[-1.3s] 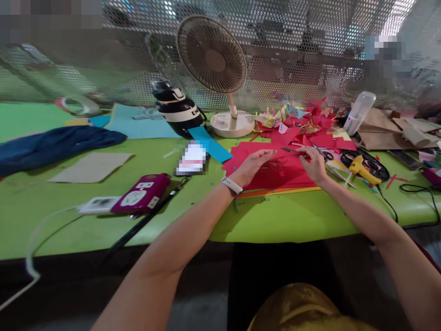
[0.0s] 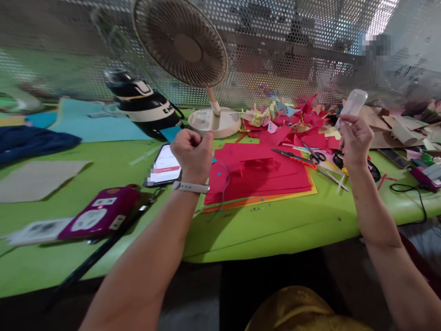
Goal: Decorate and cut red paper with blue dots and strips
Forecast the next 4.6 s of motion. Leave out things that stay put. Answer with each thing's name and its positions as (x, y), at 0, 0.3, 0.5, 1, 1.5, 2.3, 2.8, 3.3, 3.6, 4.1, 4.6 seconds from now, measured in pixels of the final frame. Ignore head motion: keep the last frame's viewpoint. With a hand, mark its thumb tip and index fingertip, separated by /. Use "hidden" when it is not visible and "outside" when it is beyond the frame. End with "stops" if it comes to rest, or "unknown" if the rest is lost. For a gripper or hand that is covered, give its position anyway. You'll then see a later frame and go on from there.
wide blue paper strip: (172, 134) (172, 134) (172, 134) (172, 134) (172, 134) (172, 134) (172, 134) (172, 134) (185, 139) (171, 84) (285, 163)
thin blue paper sliver: (227, 182) (226, 188) (227, 186) (220, 191) (222, 200) (252, 189) (258, 201) stops
left hand: (208, 134)/(200, 146) (190, 137)/(179, 142) (210, 153)/(200, 155) (227, 168)/(222, 172) (230, 183)/(214, 184) (256, 184)/(252, 185) (219, 178)/(209, 183) (186, 135)/(192, 133) (189, 130)/(187, 133) (147, 72)/(137, 78) (261, 167)/(261, 170)
right hand: (341, 118)/(338, 118) (325, 127)/(325, 128) (321, 131)/(320, 132) (313, 139)/(312, 138) (299, 152)/(297, 150) (275, 174)/(269, 182) (274, 176)/(271, 181) (273, 181)/(272, 184) (272, 184)/(271, 186) (276, 179)/(274, 179) (297, 150)/(291, 147)

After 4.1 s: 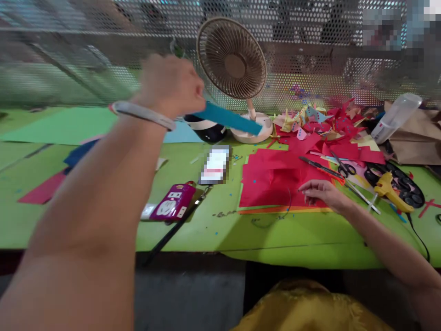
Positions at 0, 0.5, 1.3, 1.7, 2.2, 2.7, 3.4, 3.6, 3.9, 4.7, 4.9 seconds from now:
wide blue paper strip: (226, 118) (316, 193) (314, 192) (316, 185) (306, 193) (303, 192) (300, 193) (300, 192) (299, 190) stops
left hand: (206, 94)/(199, 97) (290, 180)/(289, 182) (286, 202)/(293, 179) (283, 223)/(284, 187) (247, 208)/(253, 177) (289, 202)/(294, 202) (291, 201)/(291, 202) (291, 199)/(290, 201) (290, 196)/(288, 199) (286, 195)/(276, 195) (283, 193)/(271, 195)
right hand: (303, 193)/(301, 191) (327, 167)/(320, 161) (334, 189)/(319, 176) (339, 183)/(328, 172) (336, 192)/(320, 181) (336, 193)/(319, 177) (313, 200)/(310, 204) (312, 199)/(310, 203) (313, 195)/(309, 200) (314, 194)/(314, 197) (314, 194)/(314, 197)

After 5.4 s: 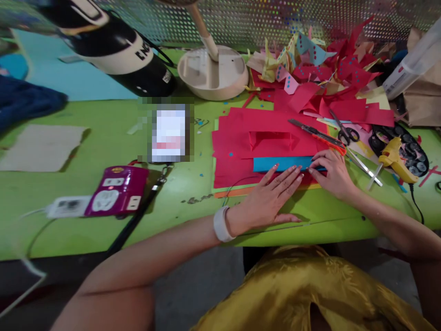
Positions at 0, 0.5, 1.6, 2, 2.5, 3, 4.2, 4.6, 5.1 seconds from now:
left hand: (300, 219)/(305, 178) (300, 216)/(297, 170) (299, 213)/(291, 170) (299, 212)/(293, 170) (297, 210)/(291, 171) (297, 211)/(294, 170) (298, 211)/(289, 171) (277, 212)/(262, 171) (279, 181)/(271, 165)
right hand: (309, 168)/(310, 171) (309, 168)/(310, 170) (311, 167)/(312, 171) (320, 164)/(321, 168) (290, 198)/(290, 170) (301, 192)/(301, 167) (319, 185)/(322, 161) (319, 183)/(323, 159) (316, 165)/(319, 153)

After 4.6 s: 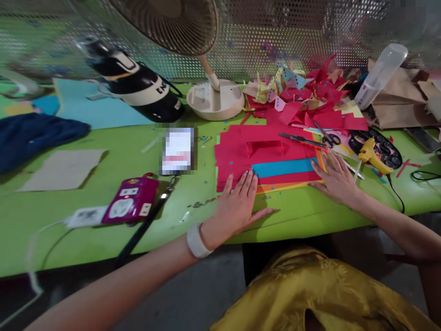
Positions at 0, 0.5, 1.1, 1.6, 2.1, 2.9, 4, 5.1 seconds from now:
wide blue paper strip: (285, 167) (285, 167) (287, 165) (296, 166) (290, 165) (278, 166) (291, 190) (263, 145)
black-handled scissors: (327, 137) (327, 137) (327, 137) (327, 137) (327, 137) (327, 137) (324, 134) (306, 141)
left hand: (273, 210)/(258, 176) (273, 180)/(265, 169) (293, 175)/(278, 175) (294, 177)/(277, 177) (291, 177)/(275, 175) (247, 163)/(233, 171) (299, 179)/(289, 166) (263, 142)/(256, 138)
right hand: (310, 183)/(312, 162) (305, 165)/(307, 156) (292, 172)/(302, 171) (323, 167)/(332, 162) (294, 174)/(309, 171) (299, 171)/(300, 168) (328, 143)/(332, 138) (301, 153)/(309, 139)

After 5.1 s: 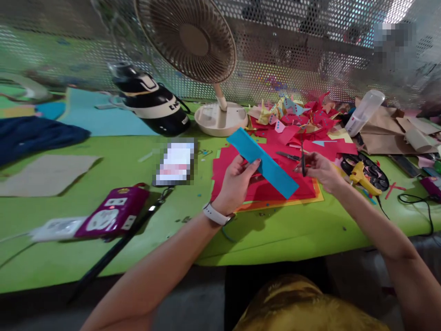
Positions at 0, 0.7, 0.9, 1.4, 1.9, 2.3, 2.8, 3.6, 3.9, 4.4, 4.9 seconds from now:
wide blue paper strip: (263, 163) (232, 155) (230, 155) (230, 155) (227, 155) (223, 152) (219, 151) (221, 150) (227, 151) (229, 152) (229, 154)
black-handled scissors: (303, 161) (294, 177) (291, 183) stops
left hand: (264, 160)/(257, 156) (273, 169)/(269, 174) (264, 162)/(260, 164) (258, 157)/(254, 161) (258, 157)/(254, 161) (257, 157)/(254, 158) (255, 157)/(253, 157) (254, 156)/(251, 157) (256, 158)/(255, 159) (258, 160)/(257, 162) (259, 160)/(257, 162)
right hand: (298, 172)/(305, 160) (289, 185)/(294, 179) (300, 188)/(294, 198) (298, 186)/(293, 199) (300, 181)/(295, 196) (300, 179)/(297, 195) (299, 179)/(297, 194) (298, 179)/(299, 194) (299, 180)/(297, 195) stops

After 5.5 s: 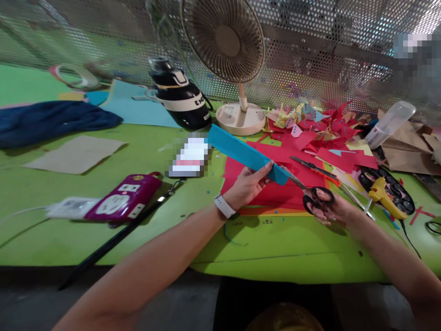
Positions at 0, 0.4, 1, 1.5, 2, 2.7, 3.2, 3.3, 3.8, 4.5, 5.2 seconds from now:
wide blue paper strip: (248, 154) (251, 156) (252, 156) (249, 155) (247, 153) (247, 154) (252, 156) (250, 154) (254, 158) stops

